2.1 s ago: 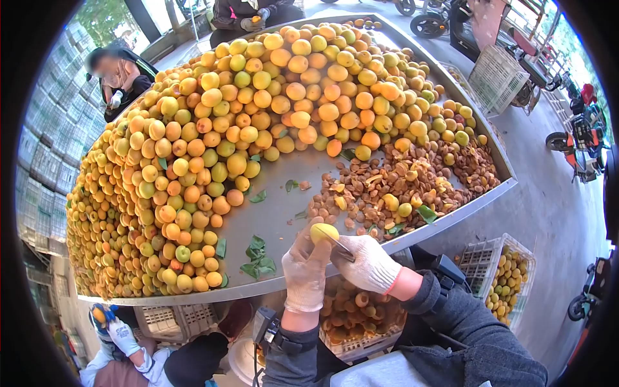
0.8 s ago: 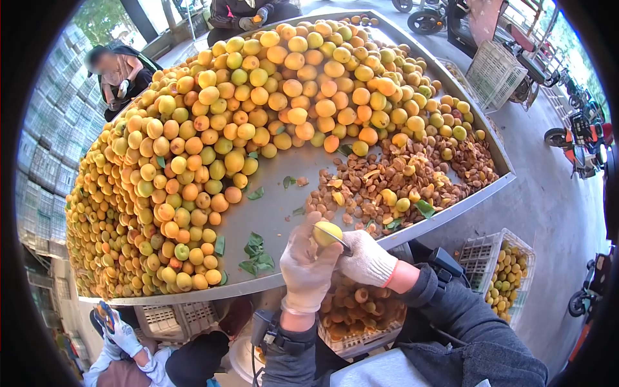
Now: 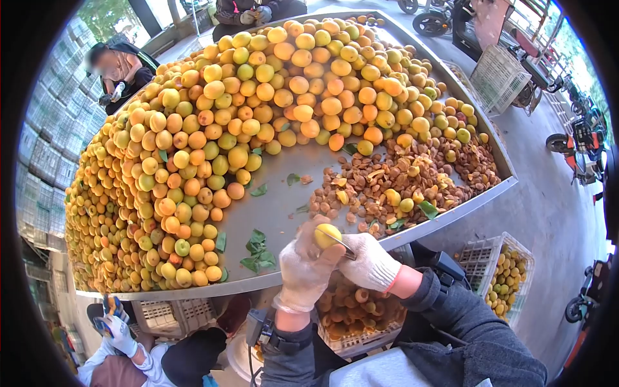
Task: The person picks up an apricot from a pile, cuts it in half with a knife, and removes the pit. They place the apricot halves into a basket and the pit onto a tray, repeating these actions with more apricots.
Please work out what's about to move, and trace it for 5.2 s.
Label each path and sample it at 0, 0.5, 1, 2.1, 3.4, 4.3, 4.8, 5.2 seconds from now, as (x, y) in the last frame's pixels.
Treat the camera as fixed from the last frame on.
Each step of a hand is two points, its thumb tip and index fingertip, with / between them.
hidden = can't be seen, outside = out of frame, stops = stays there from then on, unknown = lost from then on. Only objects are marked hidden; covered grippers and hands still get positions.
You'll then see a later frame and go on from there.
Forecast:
curved knife with red handle: (345, 249) (345, 247) (345, 249) (348, 252) (340, 247) (346, 247) (341, 248) (328, 240)
right hand: (333, 257)/(322, 245) (336, 251)/(326, 238) (334, 259)/(325, 247) (334, 256)/(330, 248) (332, 259)/(323, 248) (336, 256)/(328, 244) (332, 255)/(325, 245) (331, 265)/(330, 271)

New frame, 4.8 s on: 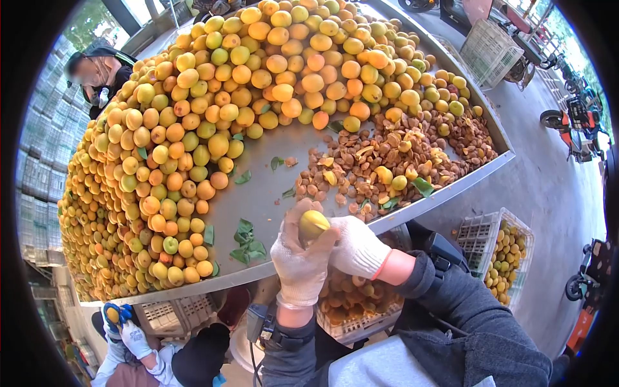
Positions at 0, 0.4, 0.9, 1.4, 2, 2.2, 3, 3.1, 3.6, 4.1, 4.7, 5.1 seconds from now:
curved knife with red handle: (331, 233) (316, 225) (345, 194) (339, 192) (359, 200) (414, 156) (378, 133) (384, 141) (374, 131) (375, 137) (377, 147) (375, 155)
yellow-green apricot: (313, 225) (314, 224) (328, 213) (321, 212) (292, 231) (318, 235) hidden hidden hidden hidden hidden (319, 224)
left hand: (335, 231)/(307, 202) (329, 233)/(312, 202) (332, 223)/(317, 191) (316, 218)/(313, 191) (258, 215)/(300, 201) (289, 208)/(331, 212) (317, 195)/(328, 202) (311, 192)/(330, 205) (314, 187)/(321, 180) (313, 189)/(325, 185) (307, 188)/(313, 181) (299, 193)/(324, 198)
right hand: (321, 241)/(313, 232) (320, 253)/(320, 259) (328, 219)/(326, 195) (321, 213)/(314, 202) (338, 219)/(328, 205) (371, 165)/(367, 147) (348, 141)/(342, 126) (342, 156)/(334, 139) (342, 138)/(336, 125) (345, 141)/(344, 129) (345, 150)/(344, 137) (348, 152)/(348, 141)

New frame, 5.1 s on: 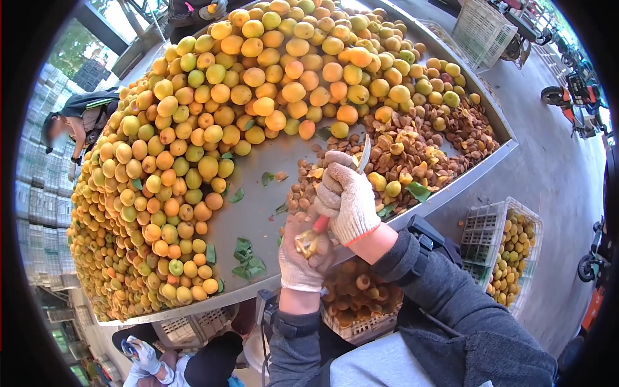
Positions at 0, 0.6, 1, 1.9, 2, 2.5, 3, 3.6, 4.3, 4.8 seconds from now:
curved knife with red handle: (360, 168) (297, 228) (347, 166) (333, 114) (326, 109) (315, 206) (331, 239) (325, 249) (322, 239) (315, 234)
yellow-green apricot: (309, 244) (289, 228) (304, 268) hidden hidden hidden hidden hidden hidden hidden
orange apricot: (347, 115) (347, 115) (347, 115) (334, 122) (335, 121) (297, 235) (279, 237) (293, 235) (301, 232) (293, 226)
left hand: (286, 214)/(311, 217) (269, 214)/(276, 205) (293, 249)/(315, 232) (292, 229)/(299, 216) (293, 227)/(300, 214) (282, 227)/(301, 212) (271, 253)/(273, 215) (274, 248)/(283, 213) (303, 245)/(296, 207) (310, 238)/(289, 206)
right hand: (331, 168)/(329, 156) (300, 238)/(298, 227) (334, 197)/(333, 191) (345, 129)/(333, 112) (343, 128)/(335, 111) (309, 247)/(294, 221) (319, 263)/(311, 258) (316, 268)/(306, 256) (316, 252)/(305, 242) (309, 249)/(296, 234)

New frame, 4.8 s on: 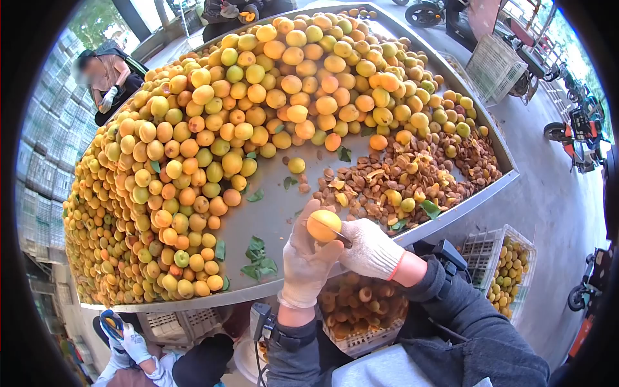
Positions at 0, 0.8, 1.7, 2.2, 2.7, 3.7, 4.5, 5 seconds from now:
curved knife with red handle: (340, 236) (374, 192) (356, 218) (428, 168) (402, 171) (383, 127) (372, 200) (353, 244)
orange apricot: (323, 225) (297, 222) (308, 228) (344, 227) (342, 229) hidden hidden hidden
orange apricot: (378, 142) (378, 142) (378, 142) (378, 142) (378, 142) (376, 142) (325, 229) (318, 229)
left hand: (341, 237)/(321, 207) (310, 224)/(290, 202) (291, 222)/(303, 208) (326, 222)/(336, 212) (322, 220)/(339, 212) (330, 240)/(331, 222) (319, 229)/(325, 210) (307, 232)/(318, 214)
right hand: (334, 250)/(322, 235) (353, 225)/(343, 220) (363, 236)/(350, 245) (395, 167)/(394, 153) (381, 164)/(379, 154) (386, 140)/(389, 134) (354, 220)/(342, 183) (344, 256)/(333, 249)

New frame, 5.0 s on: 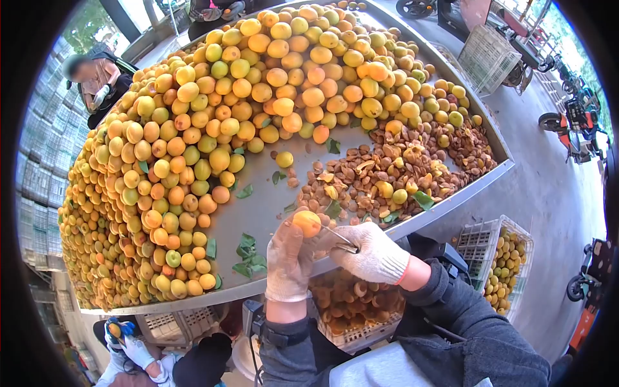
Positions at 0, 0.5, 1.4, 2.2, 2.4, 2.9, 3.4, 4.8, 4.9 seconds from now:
curved knife with red handle: (342, 239) (344, 242) (333, 238) (367, 203) (389, 186) (433, 178) (395, 159) (310, 134) (306, 140)
orange apricot: (306, 223) (317, 230) (331, 236) (309, 229) (312, 227) (343, 222) (333, 214) hidden hidden
blushed orange apricot: (320, 134) (320, 134) (320, 134) (320, 134) (320, 134) (320, 134) (320, 134) (314, 143) (307, 150)
left hand: (293, 227)/(305, 208) (309, 231)/(318, 215) (338, 244)/(327, 216) (296, 228)/(306, 211) (293, 225)/(306, 209) (335, 223)/(335, 211) (318, 212)/(329, 202) (286, 234)/(283, 216) (281, 229)/(278, 212)
right hand: (333, 251)/(322, 244) (337, 255)/(323, 248) (331, 271)/(331, 271) (362, 243)/(349, 242) (369, 223)/(358, 217) (386, 178)/(388, 159) (371, 152)/(371, 139) (320, 149)/(321, 137) (312, 157)/(316, 144)

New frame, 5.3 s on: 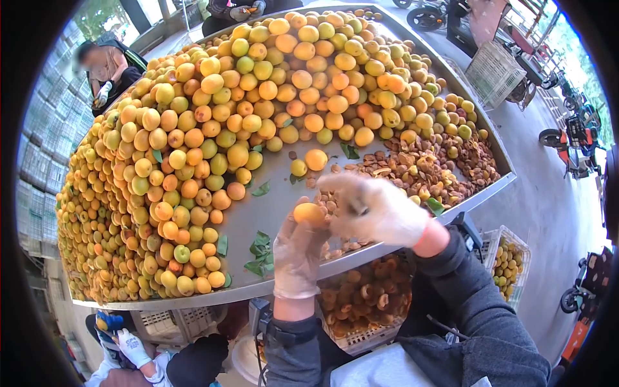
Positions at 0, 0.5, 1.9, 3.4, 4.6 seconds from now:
curved knife with red handle: (356, 203) (359, 239) (356, 242) (372, 205) (411, 166)
blushed orange apricot: (309, 215) (317, 223) (351, 235) (357, 224) (348, 223)
left hand: (313, 221)/(309, 201) (301, 227)/(316, 209) (368, 244)/(344, 219) (357, 232)/(348, 206) (337, 206)/(345, 207)
right hand: (344, 223)/(326, 189) (353, 255)/(343, 254) (348, 252)/(340, 242) (360, 231)/(354, 214) (370, 174)/(368, 159)

